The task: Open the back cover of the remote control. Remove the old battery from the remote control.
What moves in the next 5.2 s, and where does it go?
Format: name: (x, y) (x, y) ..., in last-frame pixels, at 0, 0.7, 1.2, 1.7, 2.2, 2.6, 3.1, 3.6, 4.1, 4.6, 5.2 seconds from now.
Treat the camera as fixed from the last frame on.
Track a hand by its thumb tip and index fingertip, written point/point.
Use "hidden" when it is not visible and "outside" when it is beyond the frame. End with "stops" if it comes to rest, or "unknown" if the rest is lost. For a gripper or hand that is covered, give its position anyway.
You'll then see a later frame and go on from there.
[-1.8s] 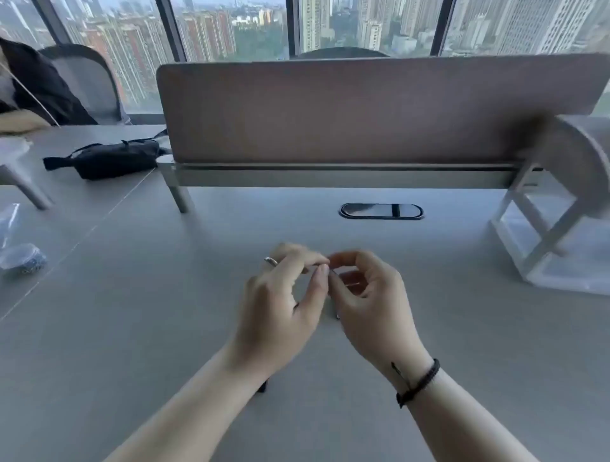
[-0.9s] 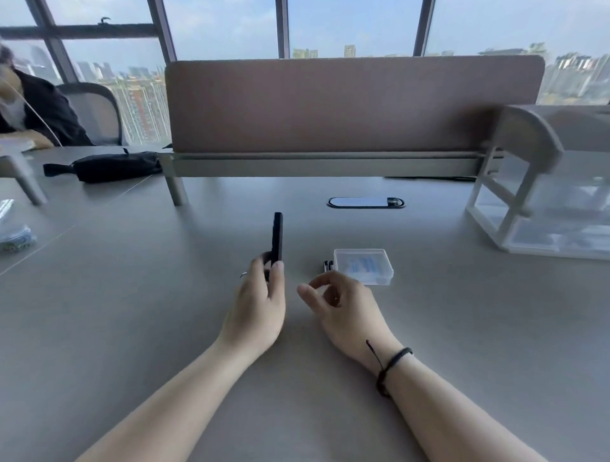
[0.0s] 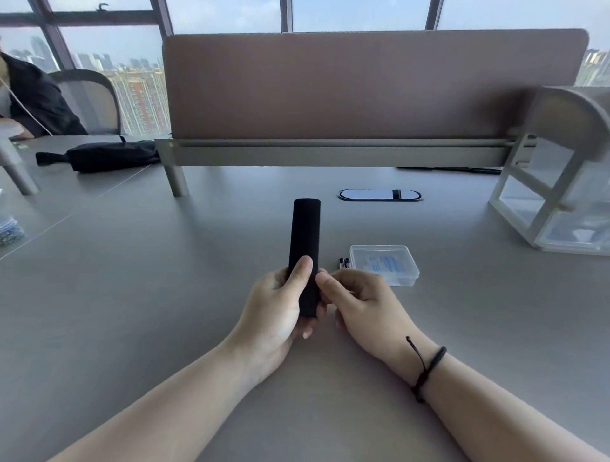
black remote control: (305, 257) (306, 263) (304, 256) (296, 257) (301, 262) (289, 263) (264, 255) (299, 264) (299, 264) (304, 263) (310, 268)
black battery cover: (306, 295) (309, 303) (312, 296) (308, 298) (314, 302) (316, 294) (309, 312) hidden hidden hidden hidden
black and gold battery: hidden hidden hidden hidden hidden (294, 300) (265, 293) (298, 305) (298, 297) (302, 297) (306, 307)
black and gold battery: hidden hidden hidden hidden hidden (304, 297) (275, 291) (309, 304) (307, 297) (310, 297) (315, 306)
left hand: (309, 259)/(329, 282) (314, 270)/(328, 282) (312, 262)/(330, 268) (308, 276)/(324, 260) (312, 266)/(330, 254) (297, 255)/(318, 255) (248, 234)/(295, 249) (293, 248)/(333, 258) (286, 247)/(330, 260) (294, 251)/(333, 260) (308, 257)/(335, 281)
right hand: (318, 271)/(321, 304) (319, 279)/(317, 294) (305, 297)/(311, 280) (306, 298)/(326, 268) (297, 319)/(319, 282) (319, 312)/(319, 286) (319, 307)/(316, 283) (333, 288)/(322, 288) (304, 314)/(303, 294) (305, 317)/(302, 288) (308, 313)/(308, 296)

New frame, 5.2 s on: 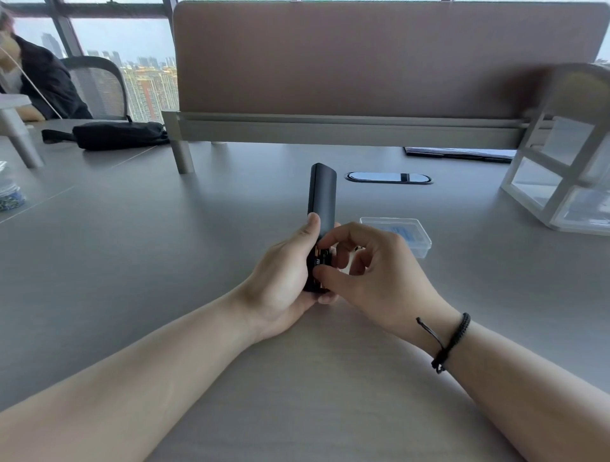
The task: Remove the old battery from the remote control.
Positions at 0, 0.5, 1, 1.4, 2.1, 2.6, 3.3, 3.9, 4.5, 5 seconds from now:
black remote control: (320, 227) (328, 228) (325, 224) (330, 225) (326, 224) (293, 216) (300, 221) (305, 228) (307, 233) (312, 233)
black and gold battery: (315, 266) (321, 271) (321, 270) (321, 269) (324, 267) (336, 276) (324, 286) (324, 286) hidden hidden
black and gold battery: (324, 266) (327, 275) (328, 274) (328, 274) (325, 272) (294, 256) (306, 258) (309, 263) stops
left hand: (319, 214)/(346, 242) (329, 219)/(352, 241) (321, 220)/(349, 236) (328, 218)/(355, 247) (323, 219)/(351, 230) (289, 203)/(318, 216) (294, 205)/(329, 218) (304, 214)/(317, 230) (307, 215)/(319, 235) (309, 218)/(327, 231)
right hand: (318, 272)/(318, 252) (321, 252)/(324, 257) (315, 262)/(319, 252) (320, 254)/(328, 255) (329, 248)/(335, 256) (338, 254)/(341, 254) (324, 260)/(324, 247) (315, 274)/(319, 276) (318, 270)/(332, 281) (324, 275)/(333, 282)

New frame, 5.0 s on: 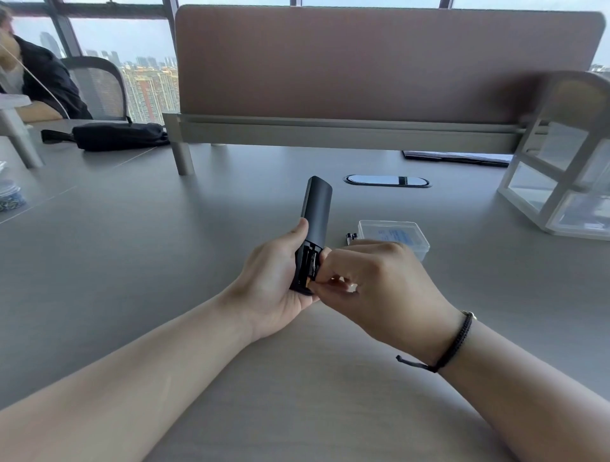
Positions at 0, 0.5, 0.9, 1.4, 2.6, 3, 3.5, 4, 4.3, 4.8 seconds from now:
black remote control: (312, 235) (314, 235) (313, 235) (318, 235) (320, 238) (315, 236) (317, 234) (312, 235) (308, 235) (303, 224)
black and gold battery: (312, 269) (313, 267) (311, 267) (315, 270) (316, 272) (313, 270) (312, 265) (312, 264) (310, 264) (319, 259)
left hand: (309, 221)/(327, 234) (309, 222)/(335, 230) (309, 221)/(336, 227) (312, 218)/(344, 229) (313, 222)/(341, 232) (308, 219)/(337, 229) (308, 221)/(339, 229) (307, 219)/(334, 226) (302, 215)/(333, 225) (297, 209)/(332, 215)
right hand: (324, 277)/(332, 284) (331, 276)/(335, 285) (321, 280)/(332, 280) (312, 285)/(317, 259) (309, 289)/(320, 263) (319, 283)/(319, 274) (327, 278)/(325, 285) (326, 274)/(320, 286) (326, 278)/(308, 282) (330, 266)/(323, 266)

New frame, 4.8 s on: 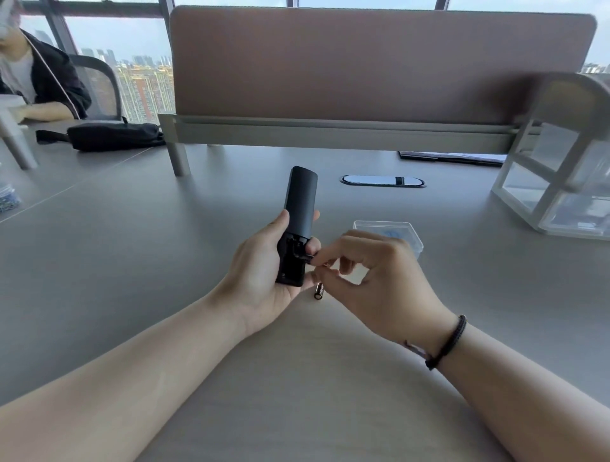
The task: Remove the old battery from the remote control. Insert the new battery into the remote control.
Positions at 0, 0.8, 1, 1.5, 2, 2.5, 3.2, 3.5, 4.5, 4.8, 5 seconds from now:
black remote control: (297, 226) (282, 218) (279, 217) (280, 216) (268, 218) (269, 218) (274, 215) (285, 217) (290, 219) (291, 220) (298, 225)
black and gold battery: (320, 288) (320, 288) (320, 288) (302, 283) (291, 280) (292, 281) (292, 281) hidden hidden hidden hidden
black and gold battery: (313, 260) (350, 284) (344, 279) (312, 282) (299, 277) (300, 281) (300, 281) (300, 281) hidden hidden hidden
blue and black battery: (342, 241) (342, 241) (342, 241) (342, 241) (342, 241) (342, 241) (327, 254) (333, 271) (340, 241) (344, 251) (333, 241)
blue and black battery: (348, 240) (348, 240) (348, 240) (348, 240) (348, 240) (348, 240) (336, 253) (343, 269) (353, 235) (355, 232) (358, 220)
left hand: (292, 210)/(326, 216) (274, 204)/(307, 205) (272, 202)/(305, 204) (268, 202)/(303, 203) (258, 202)/(291, 203) (257, 202)/(291, 202) (262, 197)/(299, 200) (271, 199)/(309, 204) (275, 198)/(320, 208) (274, 197)/(319, 208) (286, 200)/(329, 211)
right hand: (324, 268)/(316, 267) (345, 260)/(345, 266) (320, 288)/(330, 260) (306, 293)/(305, 277) (292, 286)/(294, 266) (307, 265)/(326, 243) (327, 263)/(330, 265) (336, 267)/(341, 265) (345, 239)/(331, 236) (345, 234)/(339, 238) (345, 219)/(346, 226)

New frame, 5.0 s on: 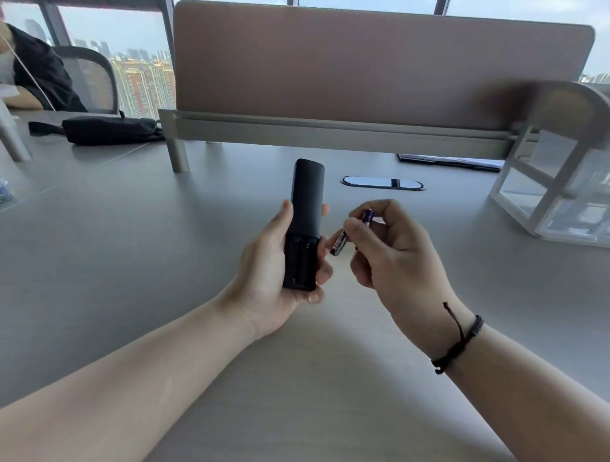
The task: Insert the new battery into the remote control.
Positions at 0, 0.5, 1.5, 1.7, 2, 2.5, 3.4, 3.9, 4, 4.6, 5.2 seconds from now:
black remote control: (304, 225) (322, 232) (319, 231) (318, 230) (317, 227) (311, 227) (300, 221) (304, 222) (303, 222) (307, 215) (277, 199)
blue and black battery: (340, 242) (318, 257) (314, 272) (315, 273) (316, 269) (311, 260) (304, 249) (304, 250) (304, 250) (308, 251) (286, 243)
blue and black battery: (365, 221) (342, 239) (334, 257) (332, 260) (333, 259) (374, 212) (327, 253) (317, 257) (317, 258) (319, 249) (291, 241)
left hand: (293, 200)/(335, 211) (310, 209)/(345, 247) (329, 223)/(351, 235) (326, 218)/(357, 235) (335, 225)/(349, 232) (326, 225)/(337, 221) (301, 207)/(332, 213) (301, 208)/(331, 217) (301, 209)/(332, 218) (306, 209)/(339, 224) (277, 193)/(302, 207)
right hand: (352, 220)/(353, 227) (324, 244)/(336, 237) (314, 262)/(309, 246) (319, 259)/(310, 250) (322, 257)/(315, 249) (357, 213)/(356, 240) (316, 259)/(315, 239) (306, 277)/(306, 254) (306, 280)/(304, 258) (313, 267)/(342, 231) (317, 253)/(337, 231)

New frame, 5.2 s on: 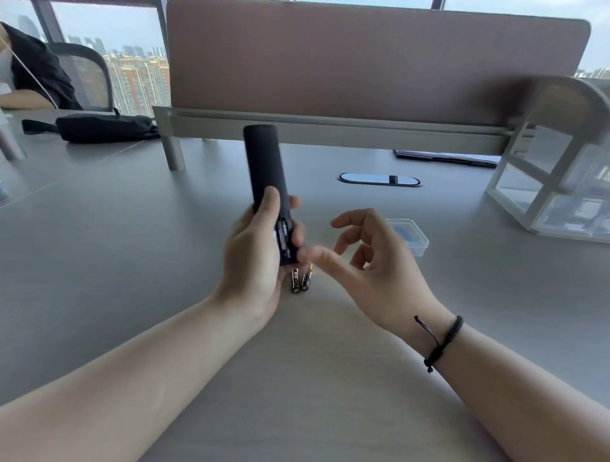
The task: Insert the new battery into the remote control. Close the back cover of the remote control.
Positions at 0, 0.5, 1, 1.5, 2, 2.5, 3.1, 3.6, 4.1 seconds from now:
black remote control: (272, 195) (272, 215) (268, 237) (265, 226) (253, 196) (269, 202) (261, 204) (291, 207) (299, 200)
black battery cover: hidden (282, 268) (272, 261) (272, 259) (307, 248) (315, 260) (318, 266) (332, 258) (323, 247)
blue and black battery: (281, 240) hidden hidden hidden hidden hidden (287, 237) (301, 237) hidden
blue and black battery: (287, 238) hidden hidden hidden hidden hidden (295, 232) (309, 232) hidden
left hand: (271, 190)/(297, 203) (279, 232)/(256, 233) (259, 241)/(248, 239) (257, 232)/(246, 235) (305, 209)/(278, 223) (321, 228)/(291, 225) (273, 182)/(314, 229) (286, 194)/(320, 211) (303, 202)/(325, 215)
right hand: (312, 250)/(333, 227) (335, 245)/(339, 241) (332, 247)/(334, 249) (329, 249)/(332, 252) (321, 228)/(324, 262) (316, 247)/(332, 258) (319, 253)/(311, 240) (329, 239)/(333, 231) (325, 243)/(328, 240)

